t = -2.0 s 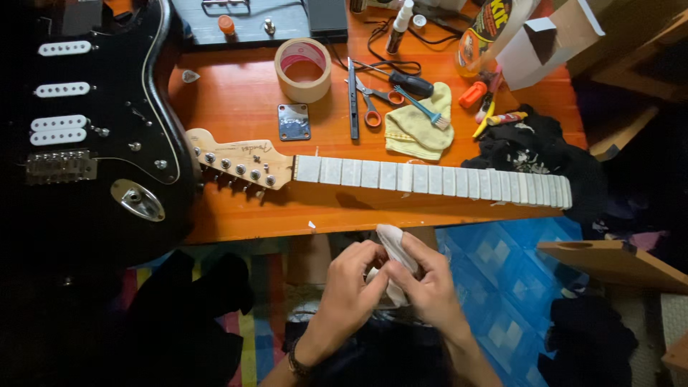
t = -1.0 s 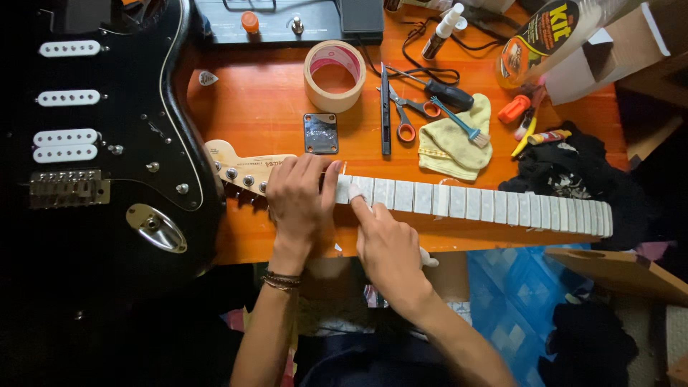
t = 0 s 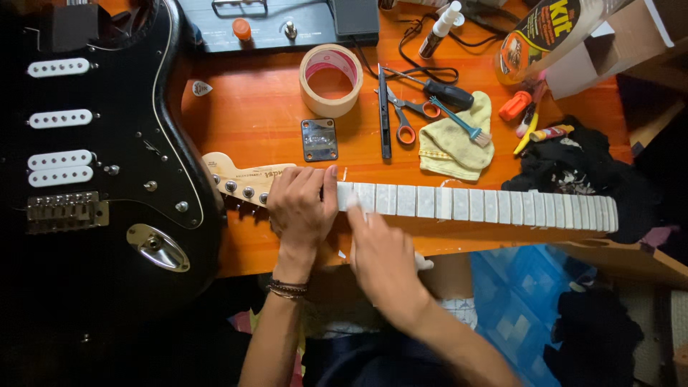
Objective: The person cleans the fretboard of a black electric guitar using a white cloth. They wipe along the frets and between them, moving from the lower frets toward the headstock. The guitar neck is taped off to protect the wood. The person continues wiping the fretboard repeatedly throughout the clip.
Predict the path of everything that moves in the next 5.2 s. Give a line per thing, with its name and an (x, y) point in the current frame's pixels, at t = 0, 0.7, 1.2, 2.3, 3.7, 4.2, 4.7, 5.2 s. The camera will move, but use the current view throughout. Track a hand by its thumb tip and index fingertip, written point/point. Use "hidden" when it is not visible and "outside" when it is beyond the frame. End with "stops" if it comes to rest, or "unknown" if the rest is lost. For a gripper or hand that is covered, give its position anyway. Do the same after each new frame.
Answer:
white cloth: (353, 201) (353, 209) (352, 196) (352, 195) (354, 197) (352, 187) (350, 203) (353, 210)
right hand: (360, 237)/(350, 213) (359, 238)/(351, 209) (356, 228)/(351, 207) (351, 228)/(348, 206) (354, 226)/(351, 205) (348, 230)/(349, 209) (348, 239)/(348, 215) (351, 234)/(351, 213)

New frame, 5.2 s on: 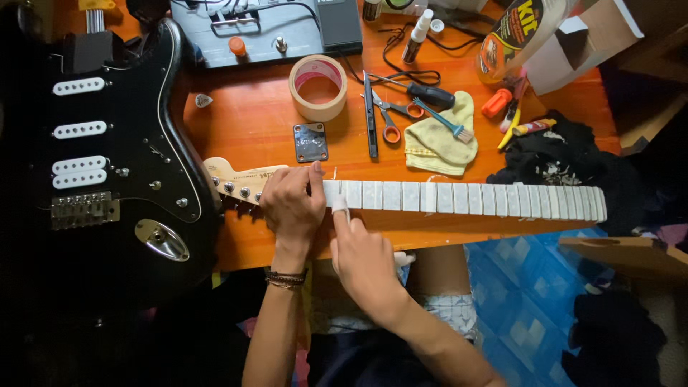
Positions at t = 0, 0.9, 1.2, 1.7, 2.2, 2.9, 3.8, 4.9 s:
white cloth: (340, 205) (339, 204) (339, 199) (338, 206) (338, 202) (339, 189) stops

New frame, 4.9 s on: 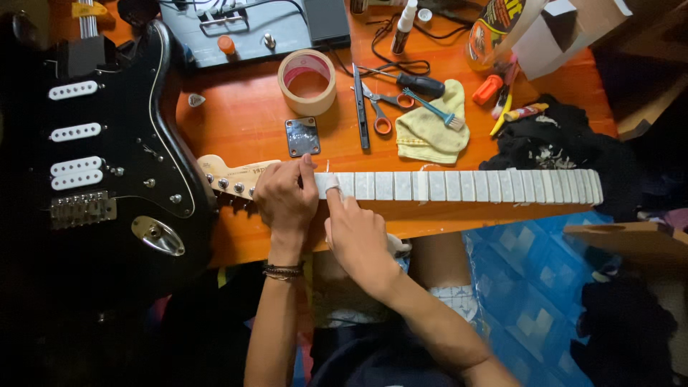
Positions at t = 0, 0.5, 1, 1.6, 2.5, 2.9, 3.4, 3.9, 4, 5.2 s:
white cloth: (331, 182) (332, 199) (332, 198) (332, 202) (332, 192) (331, 173) (331, 192) (332, 201) (333, 193) (331, 182)
right hand: (332, 220)/(331, 193) (334, 228)/(331, 203) (335, 225)/(333, 200) (336, 229)/(334, 208) (333, 223)/(331, 199) (331, 210)/(330, 188) (333, 225)/(332, 209) (334, 229)/(331, 205) (333, 224)/(331, 200) (332, 221)/(332, 200)

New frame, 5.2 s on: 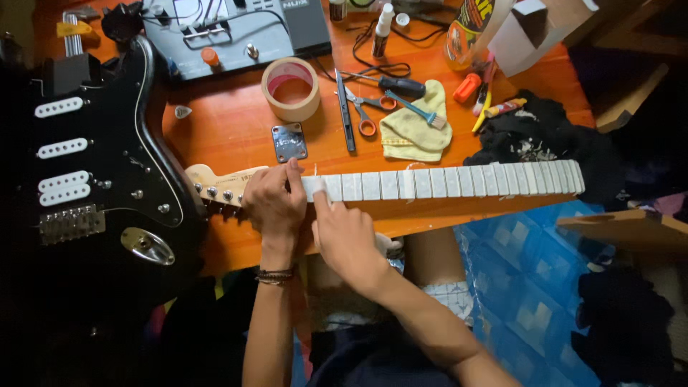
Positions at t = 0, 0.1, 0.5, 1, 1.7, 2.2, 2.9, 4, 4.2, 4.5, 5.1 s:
white cloth: (318, 186) (320, 193) (319, 200) (320, 197) (319, 198) (320, 197) (318, 198) (320, 197) (320, 184) stops

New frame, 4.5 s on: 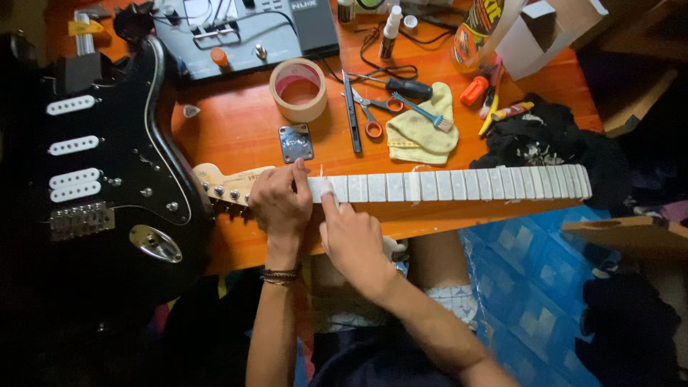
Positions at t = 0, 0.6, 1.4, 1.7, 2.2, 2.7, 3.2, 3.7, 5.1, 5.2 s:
white cloth: (327, 188) (327, 190) (325, 183) (324, 180) (325, 197) (332, 235) (327, 200) (325, 187) stops
right hand: (330, 222)/(326, 198) (329, 225)/(328, 202) (327, 220)/(327, 195) (326, 216)/(328, 192) (328, 223)/(330, 204) (340, 274)/(331, 242) (335, 226)/(328, 213) (338, 219)/(328, 200) (330, 221)/(327, 197) (334, 225)/(327, 203)

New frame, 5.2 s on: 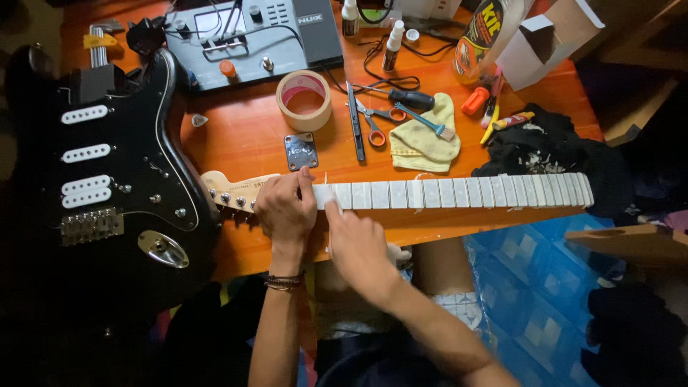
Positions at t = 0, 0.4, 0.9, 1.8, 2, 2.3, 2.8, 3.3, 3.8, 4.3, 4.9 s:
white cloth: (329, 196) (330, 193) (365, 204) (352, 191) (352, 199) (351, 198) (352, 204) (351, 184) (351, 210) (351, 189) (352, 208)
left hand: (303, 167)/(310, 180) (303, 166)/(310, 182) (307, 171)/(305, 188) (322, 182)/(319, 177) stops
right hand: (339, 231)/(332, 209) (336, 233)/(331, 205) (370, 221)/(355, 208) (359, 221)/(352, 202) (361, 226)/(352, 206) (360, 225)/(353, 209) (362, 230)/(350, 208) (357, 216)/(351, 197) (358, 235)/(351, 216) (356, 219)/(350, 200) (355, 235)/(351, 211)

